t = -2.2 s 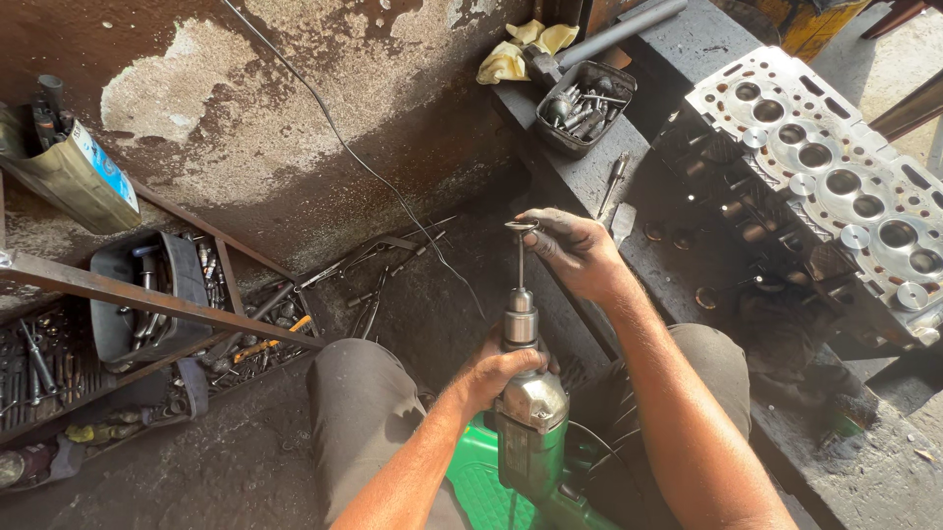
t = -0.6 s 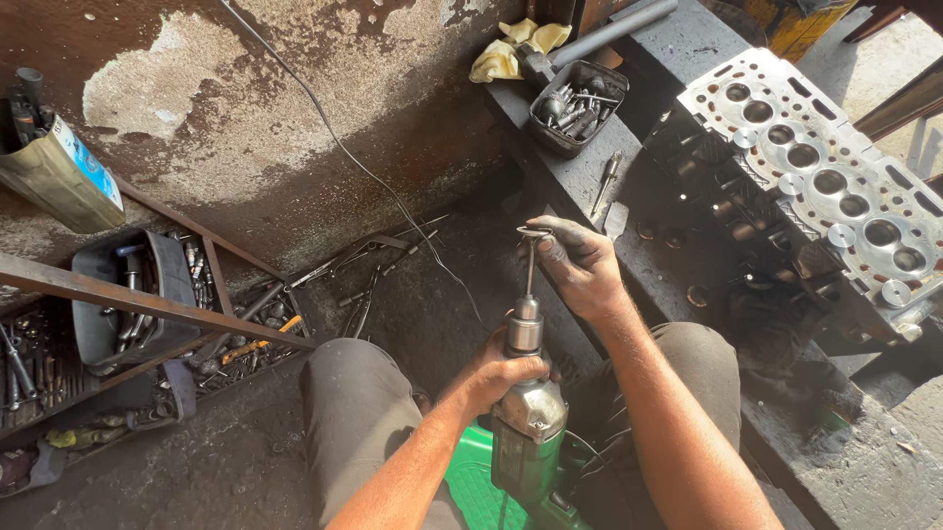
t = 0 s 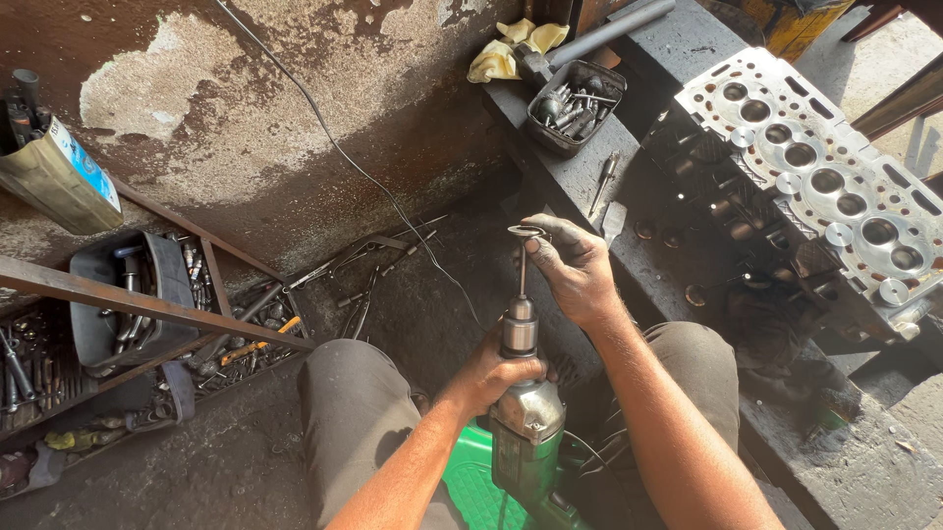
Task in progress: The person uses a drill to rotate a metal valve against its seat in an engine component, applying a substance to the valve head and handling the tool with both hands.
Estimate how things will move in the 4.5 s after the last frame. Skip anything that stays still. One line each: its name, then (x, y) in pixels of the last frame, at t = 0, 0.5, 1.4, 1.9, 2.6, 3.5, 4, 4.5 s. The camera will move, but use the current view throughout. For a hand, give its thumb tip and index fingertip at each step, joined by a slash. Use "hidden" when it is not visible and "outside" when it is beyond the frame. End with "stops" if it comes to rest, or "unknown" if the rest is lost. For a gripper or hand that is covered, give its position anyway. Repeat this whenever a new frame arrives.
flat metal scraper: (614, 218) (614, 218) (614, 218) (614, 218) (614, 218) (614, 222) (583, 286) hidden
small dark piece of sandpaper: (536, 233) (539, 233) (543, 253) (544, 259) (543, 259) hidden hidden hidden
right hand: (529, 246)/(524, 224) (529, 245)/(527, 224) (562, 245)/(527, 235) (547, 245)/(520, 244) (536, 250)/(523, 256) (613, 241)/(626, 235) (586, 253)/(570, 265) (514, 272)/(515, 264)

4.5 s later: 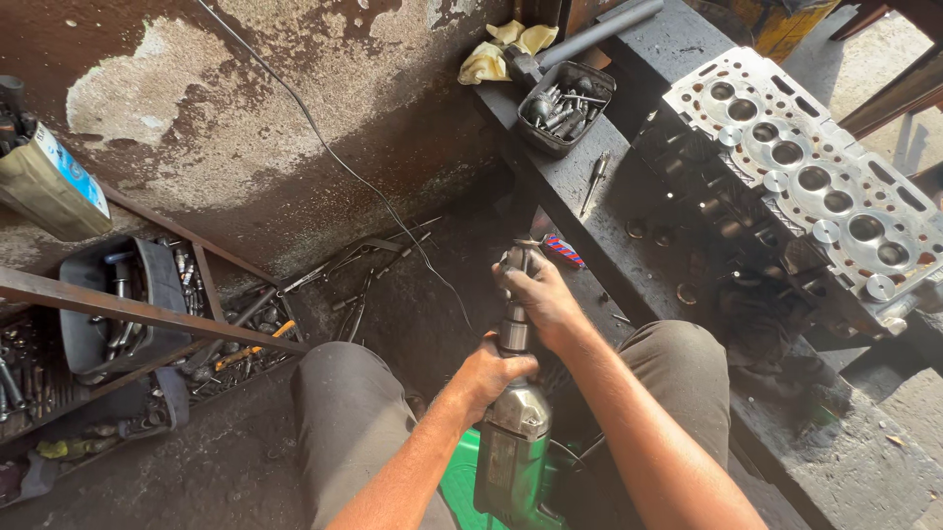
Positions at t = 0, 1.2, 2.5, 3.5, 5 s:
right hand: (501, 273)/(502, 265) (508, 254)/(504, 269) (495, 269)/(498, 266) (511, 283)/(513, 272) (507, 259)/(496, 259)

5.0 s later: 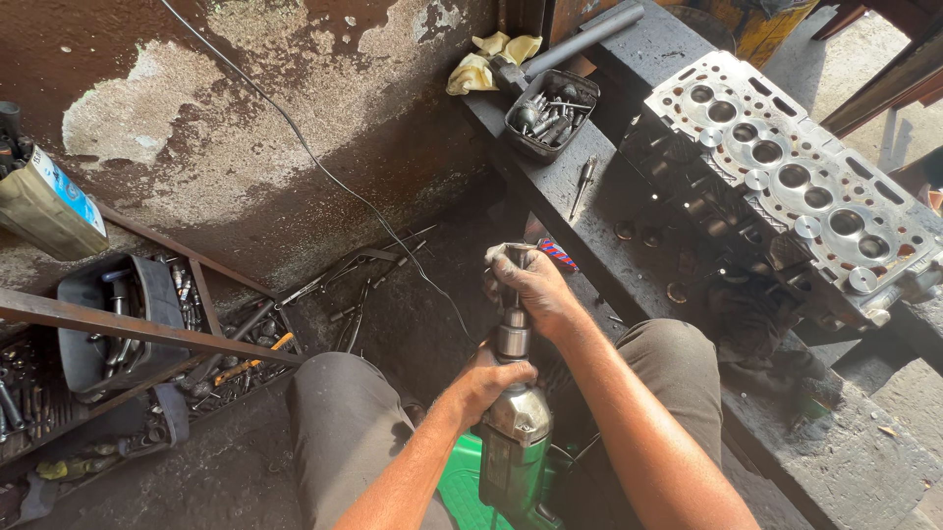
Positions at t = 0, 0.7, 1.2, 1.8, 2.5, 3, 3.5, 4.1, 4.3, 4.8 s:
green and silver electric drill: (516, 430) (514, 449) (510, 452) (511, 451) (511, 449) (509, 443) (500, 436) (495, 436) (499, 438) (506, 436)
metal engine valve: (519, 262) (492, 290) (502, 295) (509, 295) (501, 287) (498, 282) (494, 276) (495, 277) (499, 277) (505, 275)
flat metal scraper: (504, 253) (596, 220) (455, 189) (455, 192) (607, 234) stops
small dark piece of sandpaper: hidden hidden hidden hidden hidden hidden (594, 253) (508, 269) stops
left hand: (530, 373)/(524, 343) (523, 410)/(518, 359) (520, 409)/(520, 358) (525, 409)/(523, 359) (523, 399)/(521, 360) (522, 394)/(518, 358) (512, 381)/(501, 352) (511, 380)/(501, 350) (515, 380)/(507, 354) (522, 379)/(514, 349)
right hand: (499, 262)/(489, 262) (618, 226)/(589, 237) (486, 228)/(497, 230) (482, 236)/(499, 239) (602, 239)/(612, 240) (652, 264)/(679, 253) (589, 251)/(601, 243) (512, 270)/(499, 272) stops

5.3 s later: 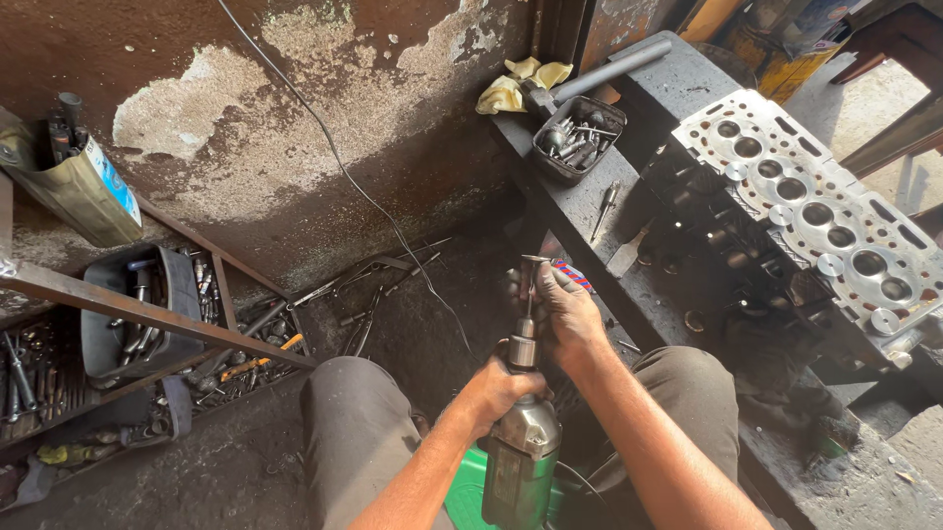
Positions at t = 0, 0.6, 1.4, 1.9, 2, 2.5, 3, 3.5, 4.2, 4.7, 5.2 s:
green and silver electric drill: (523, 442) (523, 446) (522, 452) (527, 474) (527, 480) (527, 477) (525, 475) (526, 475) (526, 476) (531, 475) (513, 457)
metal engine valve: (532, 281) (536, 282) (523, 293) (552, 326) (555, 334) (554, 339) (544, 339) (538, 341) (537, 336) (544, 338) (501, 302)
small dark piece of sandpaper: (538, 275) (545, 260) (534, 271) (555, 303) (559, 311) (550, 320) (540, 317) (534, 322) (535, 316) (545, 315) hidden
left hand: (544, 384)/(538, 362) (544, 391)/(539, 365) (538, 394)/(534, 358) (565, 436)/(554, 380) (567, 441)/(558, 386) (567, 443)/(550, 383) (561, 438)/(546, 380) (560, 441)/(545, 385) (551, 449)/(551, 431) (557, 450)/(559, 431) (529, 417)/(526, 411)
right hand: (547, 267)/(528, 270) (551, 267)/(540, 255) (523, 280)/(520, 267) (532, 305)/(540, 302) (525, 313)/(535, 310) (504, 326)/(543, 327) (496, 315)/(524, 319) (505, 327)/(542, 336) (518, 328)/(526, 339) (507, 316)/(544, 328) (648, 289)/(647, 264)

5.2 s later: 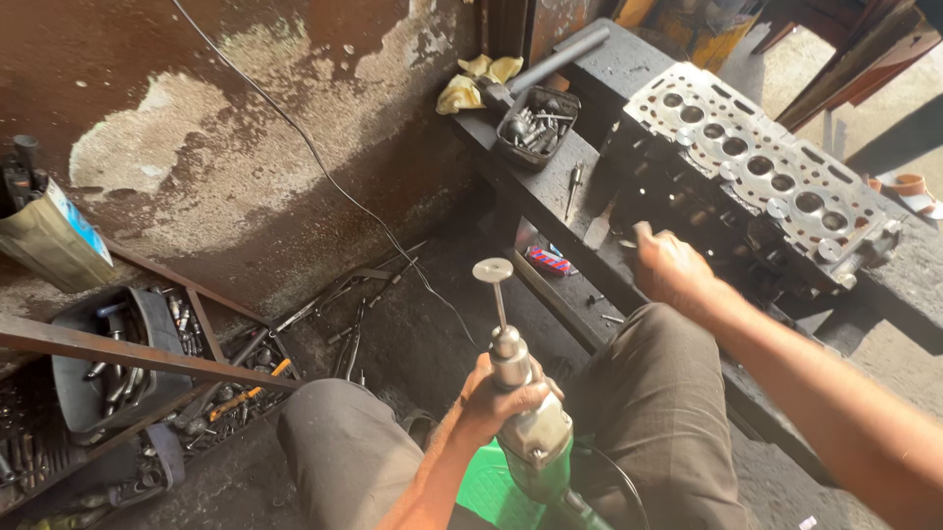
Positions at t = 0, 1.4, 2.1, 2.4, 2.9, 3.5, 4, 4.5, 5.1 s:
green and silver electric drill: (535, 434) (476, 363) (472, 358) (479, 364) (477, 360) (484, 350) (423, 356) (384, 398) (373, 389)
metal engine valve: (497, 290) (396, 232) (396, 232) (415, 226) (411, 214) (428, 205) (322, 209) (308, 286) (466, 259)
left hand: (543, 393)/(538, 389) (468, 297)/(458, 291) (471, 288)/(456, 285) (483, 290)/(468, 292) (461, 267)/(456, 273) (472, 279)/(467, 257) (412, 274)/(401, 282) (370, 330)/(361, 326) (361, 321)/(343, 316)
right hand: (625, 258)/(620, 235) (532, 396)/(509, 337) (530, 401)/(505, 340) (525, 410)/(502, 352) (516, 413)/(500, 347) (531, 411)/(512, 338) (468, 398)/(452, 334) (345, 354)/(330, 289) (473, 276)/(446, 248)

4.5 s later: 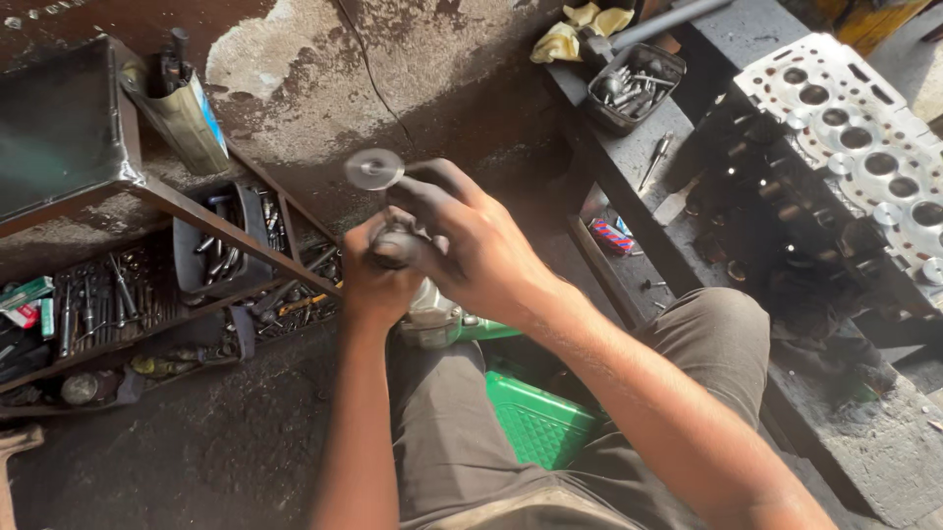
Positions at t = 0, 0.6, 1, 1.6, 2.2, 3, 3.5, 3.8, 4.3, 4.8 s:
green and silver electric drill: (427, 309) (419, 297) (405, 298) (409, 311) (373, 323) (383, 325) (384, 314) (393, 304) (394, 298) (506, 320)
metal engine valve: (379, 180) (524, 179) (838, 215) outside outside outside (919, 201) hidden hidden hidden
left hand: (426, 246)/(419, 241) (419, 234)/(406, 226) (364, 257)/(367, 258) (357, 264)/(351, 264) (330, 312)/(320, 272) (322, 288)/(317, 285) (326, 280)/(324, 279) (339, 257)/(339, 252) (357, 235)/(349, 229) (523, 247)/(511, 246)
right hand: (400, 249)/(397, 186) (527, 198)/(506, 161) (810, 236)/(877, 188) outside outside outside (886, 203)/(901, 172) (760, 182)/(757, 156) (779, 149)/(784, 153) (512, 169)/(546, 63)

